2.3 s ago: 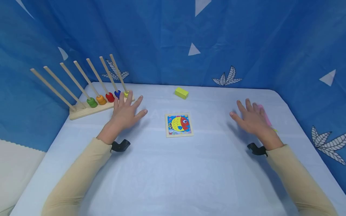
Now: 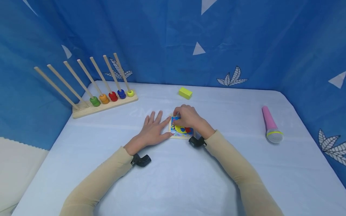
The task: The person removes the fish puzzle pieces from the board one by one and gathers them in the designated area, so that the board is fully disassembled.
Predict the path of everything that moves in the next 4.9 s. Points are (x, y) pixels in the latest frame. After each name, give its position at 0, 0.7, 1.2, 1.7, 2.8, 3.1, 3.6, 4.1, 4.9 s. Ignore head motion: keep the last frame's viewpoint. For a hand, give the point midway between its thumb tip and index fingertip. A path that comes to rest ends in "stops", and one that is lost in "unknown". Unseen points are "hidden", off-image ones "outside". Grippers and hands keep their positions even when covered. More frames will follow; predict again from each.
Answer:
blue puzzle piece with fish back corner: (175, 119) (175, 120) (175, 120) (175, 119) (175, 119) (175, 119) (176, 118) (176, 117) (203, 112)
right hand: (173, 120) (173, 121) (174, 121) (173, 120) (172, 119) (172, 118) (173, 118) (175, 115) (203, 110)

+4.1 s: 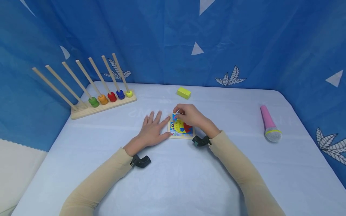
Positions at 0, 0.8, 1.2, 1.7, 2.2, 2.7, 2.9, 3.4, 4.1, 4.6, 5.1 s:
blue puzzle piece with fish back corner: (175, 117) (201, 112) (204, 112) stops
right hand: (174, 115) (201, 110) (203, 111) (204, 111) (204, 111) (204, 111) (204, 111) (204, 111) (206, 109) (199, 103) (185, 103)

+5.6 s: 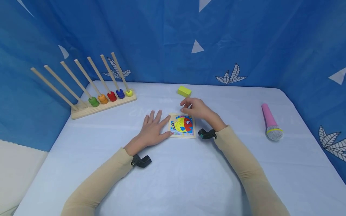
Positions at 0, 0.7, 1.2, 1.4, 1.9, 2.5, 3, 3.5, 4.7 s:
right hand: (180, 108) (179, 115) (179, 118) stops

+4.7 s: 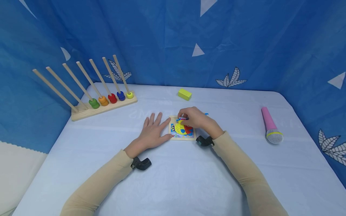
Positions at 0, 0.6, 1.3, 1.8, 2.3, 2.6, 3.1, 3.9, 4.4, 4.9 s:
yellow and blue puzzle piece with fish fin: (182, 120) (182, 121) (202, 109) (215, 112) (214, 113) (213, 114) stops
right hand: (178, 122) (180, 122) (203, 108) (217, 112) (217, 112) stops

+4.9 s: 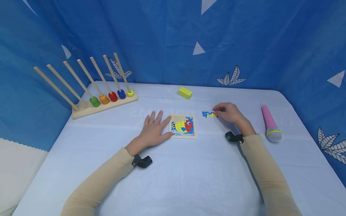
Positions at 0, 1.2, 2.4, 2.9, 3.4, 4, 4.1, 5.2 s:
red and blue puzzle piece with fish eye: (189, 120) (189, 120) (189, 119) (189, 119) (190, 119) (190, 119) (190, 118) (222, 114)
right hand: (215, 111) (188, 113) (187, 121) (187, 121) (187, 121) (187, 120) (188, 119) (223, 113)

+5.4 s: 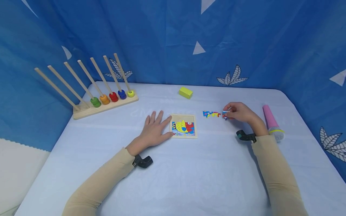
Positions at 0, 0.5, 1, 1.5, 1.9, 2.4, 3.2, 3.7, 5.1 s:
right hand: (225, 113) (224, 113) (224, 113) (224, 113) (224, 113) (224, 113) (198, 112) (177, 118) (175, 127)

